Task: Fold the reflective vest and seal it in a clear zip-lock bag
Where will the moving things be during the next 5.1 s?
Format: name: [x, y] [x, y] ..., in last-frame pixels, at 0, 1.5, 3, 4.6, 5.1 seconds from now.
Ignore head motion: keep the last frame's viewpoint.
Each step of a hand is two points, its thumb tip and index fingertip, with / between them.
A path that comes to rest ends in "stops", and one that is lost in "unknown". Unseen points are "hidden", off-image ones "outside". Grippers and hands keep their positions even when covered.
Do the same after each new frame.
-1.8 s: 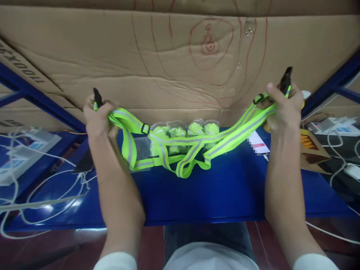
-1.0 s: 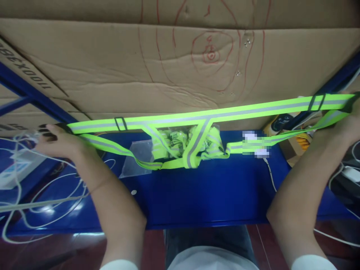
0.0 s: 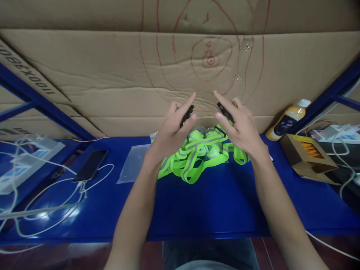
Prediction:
neon green reflective strap vest: [198, 151] [202, 149] [204, 145] [205, 149] [199, 145]
left hand: [198, 118]/[198, 96] [200, 111]/[202, 109] [204, 119]/[204, 115] unknown
right hand: [219, 115]/[214, 93] [202, 133]/[204, 113] [222, 115]/[218, 109] [212, 130]/[213, 121] [207, 136]/[198, 120]

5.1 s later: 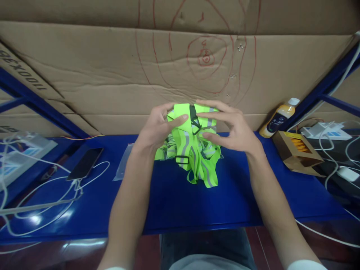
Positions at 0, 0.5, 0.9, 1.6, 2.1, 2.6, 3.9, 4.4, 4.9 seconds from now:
neon green reflective strap vest: [195, 140] [202, 136] [198, 133] [199, 128] [203, 123] [201, 135] [209, 131] [209, 122] [207, 126]
left hand: [195, 118]/[190, 111] [204, 114]/[198, 115] [187, 103]/[194, 119] [200, 129]/[198, 112] [205, 127]/[204, 115] [180, 94]/[198, 118] [210, 135]/[202, 119] [196, 104]/[209, 116] [200, 112]/[205, 116]
right hand: [203, 131]/[194, 115] [210, 123]/[213, 122] [209, 117]/[207, 109] [206, 130]/[204, 112] [213, 125]/[211, 116] [206, 124]/[205, 116] [211, 136]/[206, 120] [211, 118]/[213, 100] [209, 126]/[202, 114]

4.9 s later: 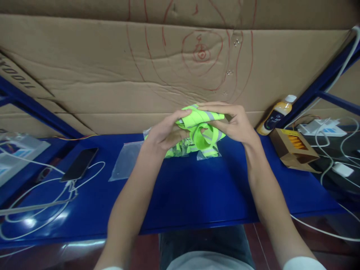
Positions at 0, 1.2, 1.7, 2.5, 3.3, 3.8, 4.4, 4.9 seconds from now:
neon green reflective strap vest: [202, 124] [203, 109] [192, 115] [202, 132] [215, 136] [226, 135] [221, 138] [215, 143]
clear zip-lock bag: [125, 160] [125, 160] [125, 160] [125, 160] [134, 157] [134, 157] [186, 144] [188, 156]
left hand: [196, 110]/[201, 114] [193, 110]/[205, 112] [191, 103]/[191, 108] [207, 146]/[205, 119] [145, 150]/[128, 150] [138, 151]/[131, 149] [183, 153]/[182, 134] [198, 170]/[196, 144]
right hand: [205, 124]/[197, 111] [205, 124]/[209, 99] [199, 134]/[197, 109] [201, 128]/[204, 119] [217, 135]/[220, 125] [228, 132]/[231, 125] [223, 136]/[228, 128] [215, 143]/[221, 132]

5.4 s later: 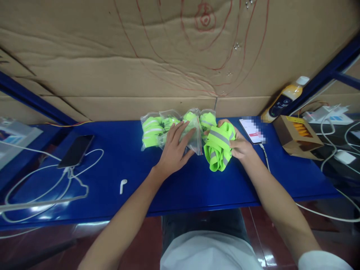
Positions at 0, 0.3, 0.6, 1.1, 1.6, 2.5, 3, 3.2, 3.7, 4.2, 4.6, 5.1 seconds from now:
neon green reflective strap vest: [219, 146] [215, 149] [214, 150] [212, 147] [211, 163] [206, 167] [213, 154] [212, 151] [228, 124] [217, 134] [213, 134] [210, 140]
clear zip-lock bag: [189, 137] [186, 140] [185, 139] [184, 140] [187, 148] [180, 182] [180, 156] [181, 153] [186, 140] [186, 144] [182, 149] [177, 147]
left hand: [196, 149]/[197, 129] [194, 149]/[195, 128] [190, 146]/[192, 126] [192, 148]/[197, 129] [193, 158]/[200, 134] [193, 149]/[196, 152] [170, 128]/[187, 131] [180, 149]/[195, 137] [190, 155]/[185, 122] [191, 151]/[189, 123] [198, 161]/[195, 132] [193, 152]/[195, 131]
right hand: [225, 144]/[218, 126] [220, 148]/[214, 130] [218, 149]/[212, 132] [216, 145]/[210, 130] [216, 166]/[205, 146] [212, 175]/[200, 153] [217, 157]/[211, 136] [214, 156]/[212, 136] [231, 126]/[238, 110] [211, 139]/[221, 121] [206, 140]/[219, 123] [205, 148]/[214, 128]

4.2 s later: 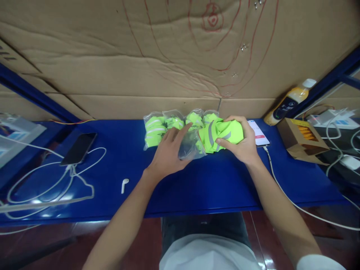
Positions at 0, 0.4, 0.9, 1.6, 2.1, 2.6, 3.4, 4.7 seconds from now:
neon green reflective strap vest: [220, 135] [217, 135] [214, 141] [203, 146] [201, 146] [195, 150] [192, 150] [188, 145]
clear zip-lock bag: [190, 146] [187, 150] [185, 147] [184, 155] [186, 154] [186, 153] [187, 152] [187, 149]
left hand: [194, 152]/[192, 124] [200, 162]/[198, 133] [196, 153]/[198, 132] [201, 164]/[195, 133] [202, 166]/[193, 130] [195, 158]/[195, 140] [196, 159]/[195, 137] [194, 157]/[188, 131]
right hand: [214, 140]/[225, 123] [210, 141]/[223, 124] [209, 150]/[218, 130] [199, 153]/[207, 135] [203, 143]/[209, 131] [194, 153]/[197, 140] [189, 155]/[196, 156] [196, 149]/[193, 149]

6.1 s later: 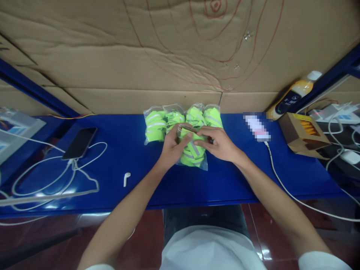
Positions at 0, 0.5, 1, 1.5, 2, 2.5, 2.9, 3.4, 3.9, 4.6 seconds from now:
left hand: [193, 134]/[193, 128] [188, 129]/[186, 131] [186, 127]/[185, 128] [184, 127]/[186, 128] [189, 130]/[189, 128] [181, 126]/[184, 130] [181, 126]/[182, 130] [184, 129]/[183, 129] [185, 129]/[185, 130] [191, 132]/[189, 133]
right hand: [193, 141]/[197, 144] [204, 134]/[207, 133] [204, 131]/[205, 131] [205, 129]/[205, 128] [204, 130]/[207, 128] [206, 130]/[207, 129] [207, 129]/[208, 131] [206, 131]/[209, 131] [205, 133]/[207, 132] [204, 133]/[206, 134]

